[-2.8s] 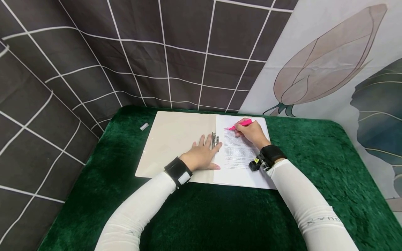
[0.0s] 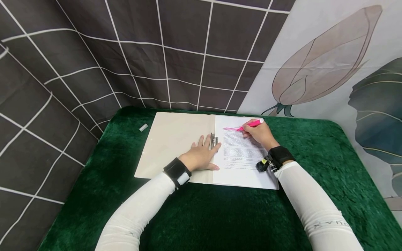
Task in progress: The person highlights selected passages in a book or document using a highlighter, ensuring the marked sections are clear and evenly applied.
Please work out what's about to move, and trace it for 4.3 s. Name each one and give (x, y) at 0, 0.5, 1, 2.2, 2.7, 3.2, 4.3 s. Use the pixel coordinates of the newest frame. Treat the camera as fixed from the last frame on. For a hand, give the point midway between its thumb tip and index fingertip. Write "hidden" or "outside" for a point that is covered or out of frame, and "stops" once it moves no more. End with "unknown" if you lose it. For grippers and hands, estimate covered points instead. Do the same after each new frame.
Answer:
pink highlighter: (250, 125) (252, 125) (254, 125) (258, 126) (260, 126) (268, 126) (303, 145)
right hand: (247, 127) (248, 127) (250, 127) (254, 127) (255, 127) (263, 124) (301, 141)

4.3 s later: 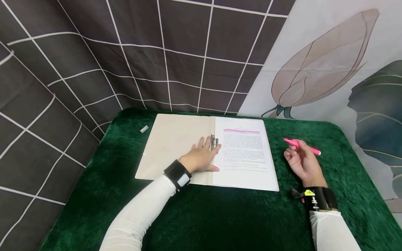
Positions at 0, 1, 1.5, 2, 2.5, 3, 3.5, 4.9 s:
left hand: (223, 158) (223, 157) (239, 164) (263, 180) (261, 181) (261, 180) (261, 181) (260, 173)

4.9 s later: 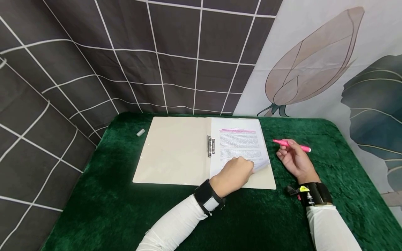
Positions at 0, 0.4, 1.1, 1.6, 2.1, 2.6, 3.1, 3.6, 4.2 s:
printed top sheet of paper: (239, 149) (239, 148) (239, 148) (240, 146) (237, 145) (231, 145) (221, 144) (208, 142) (197, 146)
left hand: (256, 171) (258, 170) (253, 166) (244, 157) (234, 157) (225, 150) (209, 153) (192, 162) (179, 164)

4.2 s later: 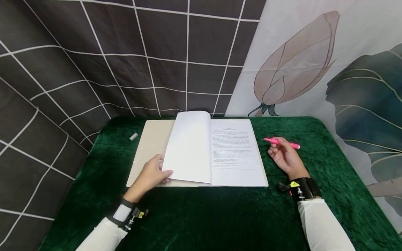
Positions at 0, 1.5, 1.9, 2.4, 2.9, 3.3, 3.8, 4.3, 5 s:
left hand: (172, 165) (193, 156) (224, 155) (224, 156) (216, 154) (212, 151) stops

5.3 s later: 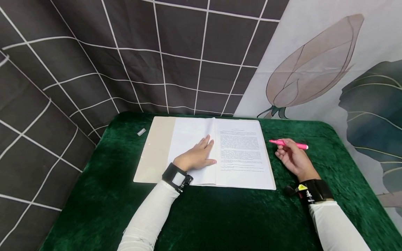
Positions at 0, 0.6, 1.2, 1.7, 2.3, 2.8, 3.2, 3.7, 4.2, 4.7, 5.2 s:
pink highlighter: (289, 144) (268, 127) (253, 123) (242, 123) (237, 128) stops
right hand: (286, 140) (264, 124) (249, 119) (238, 122) (233, 129) stops

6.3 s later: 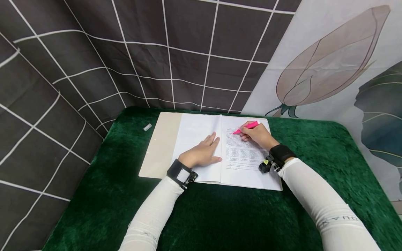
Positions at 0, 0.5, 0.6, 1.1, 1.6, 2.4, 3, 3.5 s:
pink highlighter: (246, 128) (248, 127) (248, 127) (250, 127) (251, 127) (253, 128) stops
right hand: (242, 130) (243, 129) (243, 130) (245, 130) (246, 130) (248, 130) stops

